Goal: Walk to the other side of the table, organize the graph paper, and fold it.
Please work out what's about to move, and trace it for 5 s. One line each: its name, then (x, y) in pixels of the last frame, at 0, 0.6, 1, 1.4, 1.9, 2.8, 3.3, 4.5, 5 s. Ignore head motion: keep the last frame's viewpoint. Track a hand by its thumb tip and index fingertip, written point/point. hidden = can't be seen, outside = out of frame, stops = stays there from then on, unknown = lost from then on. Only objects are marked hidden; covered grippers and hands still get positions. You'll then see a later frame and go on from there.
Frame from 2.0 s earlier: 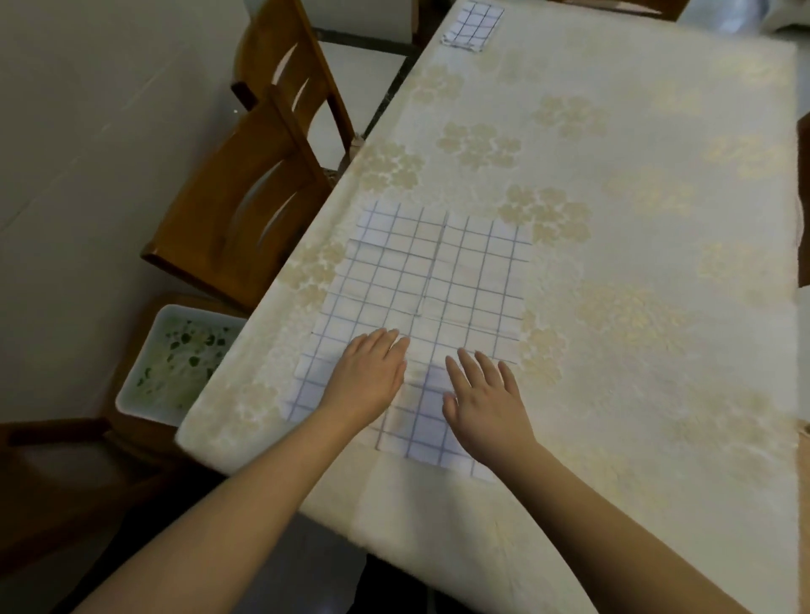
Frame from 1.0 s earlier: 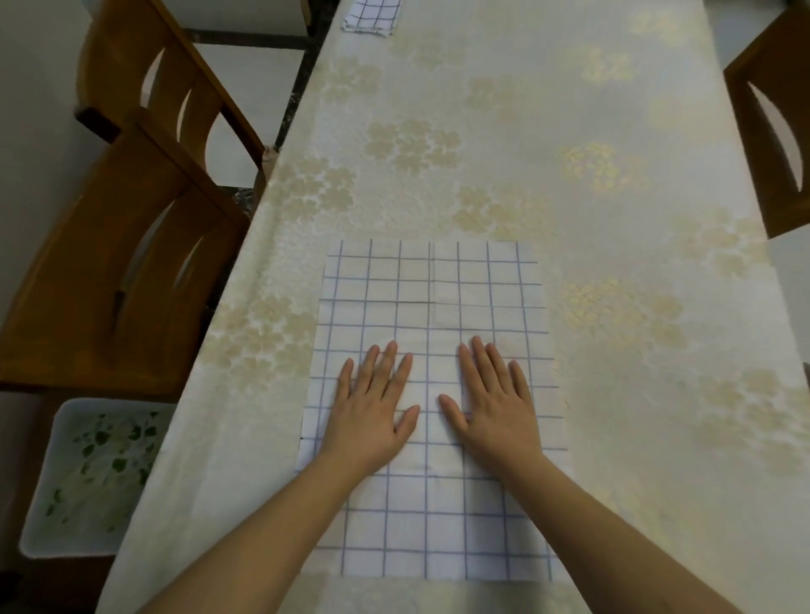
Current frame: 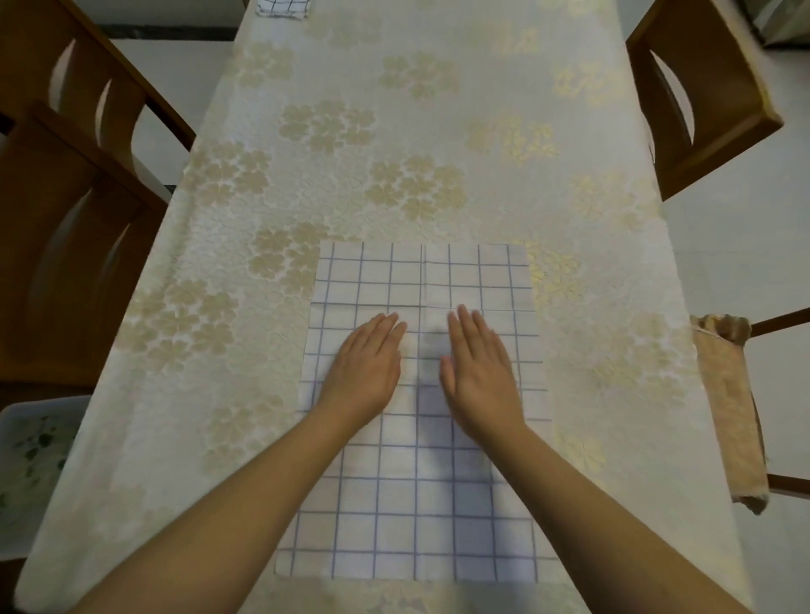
white grid-patterned sheet (graph paper): (420, 392) (420, 392) (420, 392) (420, 392) (420, 392) (435, 405) (461, 422) (420, 339) (419, 323)
left hand: (396, 351)/(399, 324) (371, 321)/(355, 275) (363, 344)/(359, 310) (386, 430)/(378, 382) (375, 463)/(369, 415) (409, 568)/(409, 570) (414, 534)/(411, 503) (361, 273)/(354, 276) (382, 305)/(387, 284)
right hand: (446, 354)/(455, 313) (444, 314)/(464, 273) (451, 353)/(462, 316) (436, 431)/(454, 382) (465, 479)/(472, 416) (487, 555)/(488, 569) (550, 499)/(546, 497) (482, 269)/(474, 271) (452, 287)/(452, 259)

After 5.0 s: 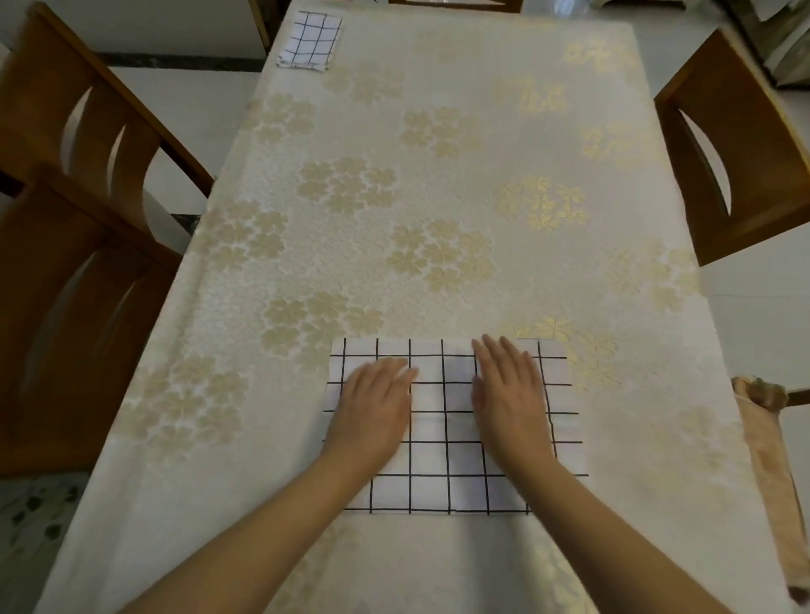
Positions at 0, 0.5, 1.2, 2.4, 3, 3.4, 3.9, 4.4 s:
white grid-patterned sheet (graph paper): (447, 422) (453, 424) (453, 424) (453, 424) (453, 424) (454, 425) (449, 426) (461, 452)
left hand: (405, 395)/(410, 368) (419, 430)/(411, 380) (428, 482)/(419, 432) (435, 490)/(425, 425) (385, 454)/(377, 404) (431, 380)/(432, 344) (438, 341)/(428, 338) (427, 366)/(422, 352)
right hand: (481, 375)/(481, 342) (479, 410)/(498, 366) (459, 469)/(469, 423) (478, 466)/(495, 417) (496, 476)/(512, 423) (458, 523)/(450, 523) (453, 513)/(444, 512) (500, 519)/(495, 518)

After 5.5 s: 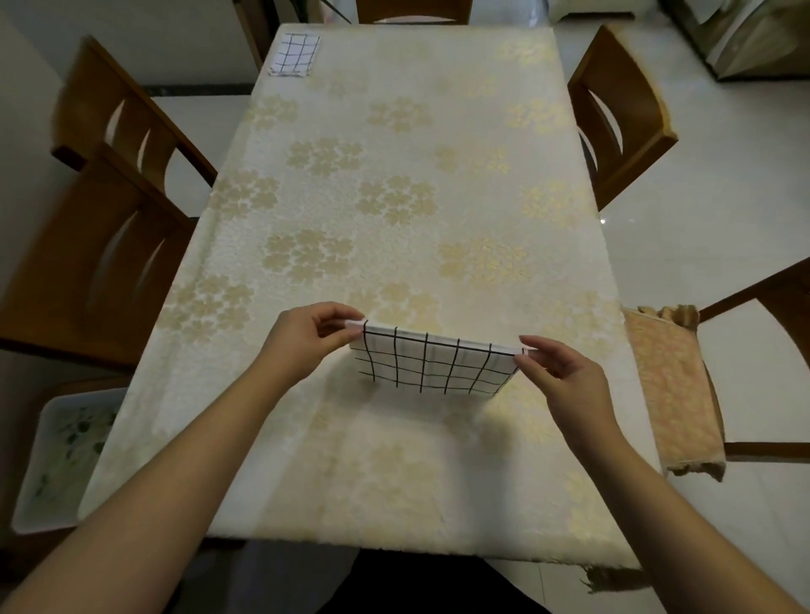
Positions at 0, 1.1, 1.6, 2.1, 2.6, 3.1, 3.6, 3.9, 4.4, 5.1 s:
white grid-patterned sheet (graph paper): (433, 360) (401, 375) (403, 377) (402, 378) (398, 377) (405, 369) (404, 375) (410, 376) (417, 386) (417, 396)
left hand: (357, 330)/(360, 317) (357, 317)/(359, 302) (393, 373)/(396, 336) (405, 326)/(402, 320) (387, 327)/(387, 323) (363, 356)/(359, 352) (367, 361)/(373, 343) (364, 360)/(371, 347) (365, 364)/(369, 362) (376, 376)/(369, 366)
right hand: (516, 356)/(519, 338) (456, 331)/(465, 309) (421, 370)/(436, 335) (460, 372)/(476, 349) (464, 350)/(480, 340) (403, 423)/(411, 389) (447, 385)/(472, 358) (466, 370)/(464, 357) (472, 382)/(473, 381) (459, 381)/(470, 364)

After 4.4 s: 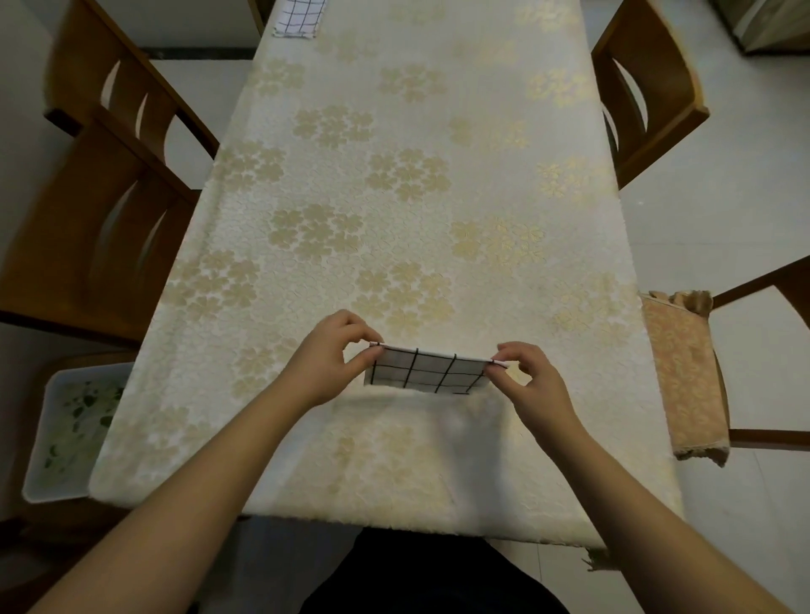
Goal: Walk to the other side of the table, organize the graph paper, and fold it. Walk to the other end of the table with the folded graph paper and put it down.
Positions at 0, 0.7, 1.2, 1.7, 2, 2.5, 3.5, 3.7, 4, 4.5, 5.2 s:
white grid-patterned sheet (graph paper): (432, 370) (428, 378) (428, 382) (491, 439) (522, 484) outside outside outside outside outside outside
left hand: (378, 346)/(382, 345) (386, 358)/(379, 348) (380, 352)/(384, 344) (421, 417)/(423, 400) (454, 447)/(451, 423) (619, 523)/(628, 523) outside outside outside outside outside
right hand: (487, 367)/(489, 365) (472, 365)/(482, 347) (487, 375)/(473, 378) (561, 442)/(551, 429) (597, 507)/(591, 492) outside outside outside outside outside outside

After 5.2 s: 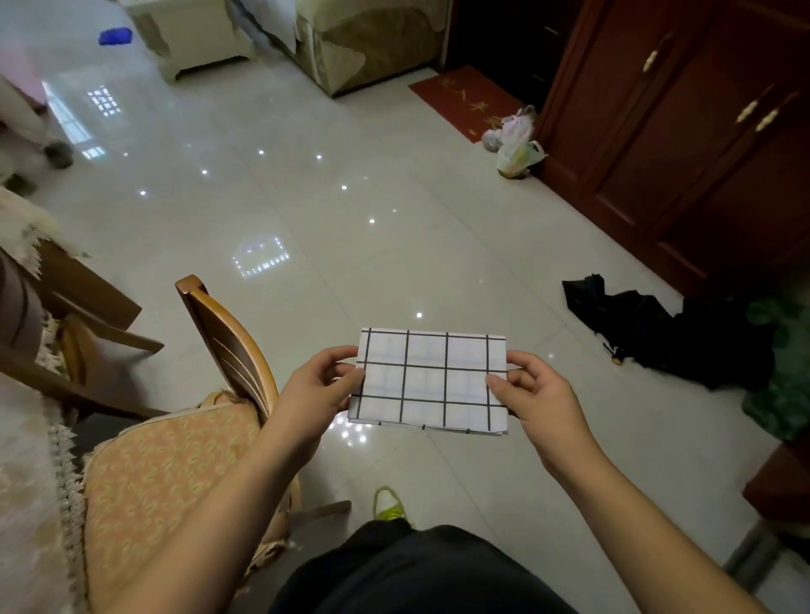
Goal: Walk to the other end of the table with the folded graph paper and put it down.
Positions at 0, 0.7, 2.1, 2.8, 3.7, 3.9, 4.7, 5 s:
white grid-patterned sheet (graph paper): (429, 380) (432, 220) (254, 120) (214, 82) (74, 83) (54, 78) outside outside
left hand: (361, 369)/(363, 349) (380, 225)/(377, 211) (217, 134)/(210, 130) (187, 101)/(179, 102) (61, 105)/(47, 113) (47, 98)/(32, 105) outside outside
right hand: (488, 379)/(492, 356) (471, 210)/(469, 197) (279, 102)/(275, 97) (230, 62)/(222, 56) (78, 62)/(65, 61) (52, 60)/(35, 58) outside outside

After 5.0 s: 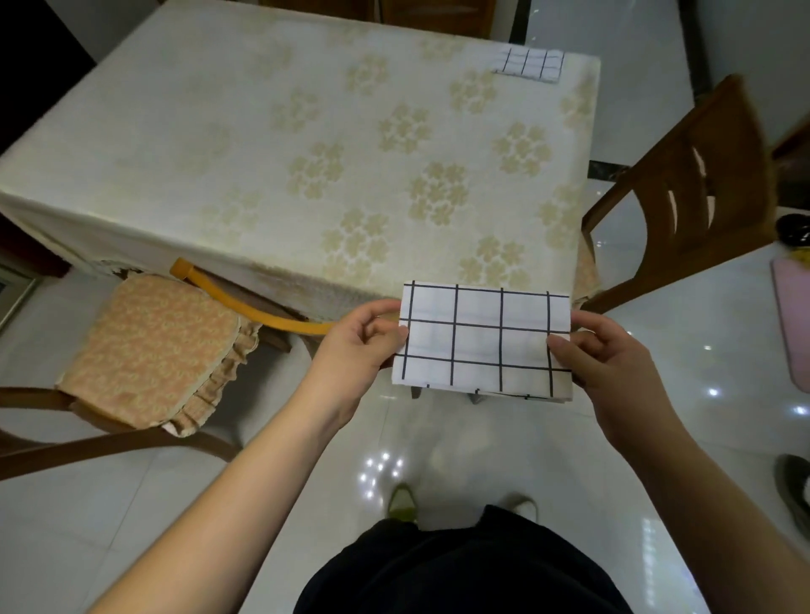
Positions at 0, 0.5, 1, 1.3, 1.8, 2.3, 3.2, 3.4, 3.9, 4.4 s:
white grid-patterned sheet (graph paper): (483, 341) (647, 263) (703, 192) (746, 149) outside outside (784, 12) (759, 2) outside outside
left hand: (404, 331)/(407, 306) (564, 263)/(558, 243) (631, 192)/(626, 175) (674, 145)/(680, 125) (768, 117)/(768, 103) outside (744, 20)/(739, 9) (726, 11)/(719, 4) outside outside
right hand: (548, 340)/(554, 314) (713, 248)/(719, 226) (765, 182)/(768, 159) outside outside outside outside outside outside outside

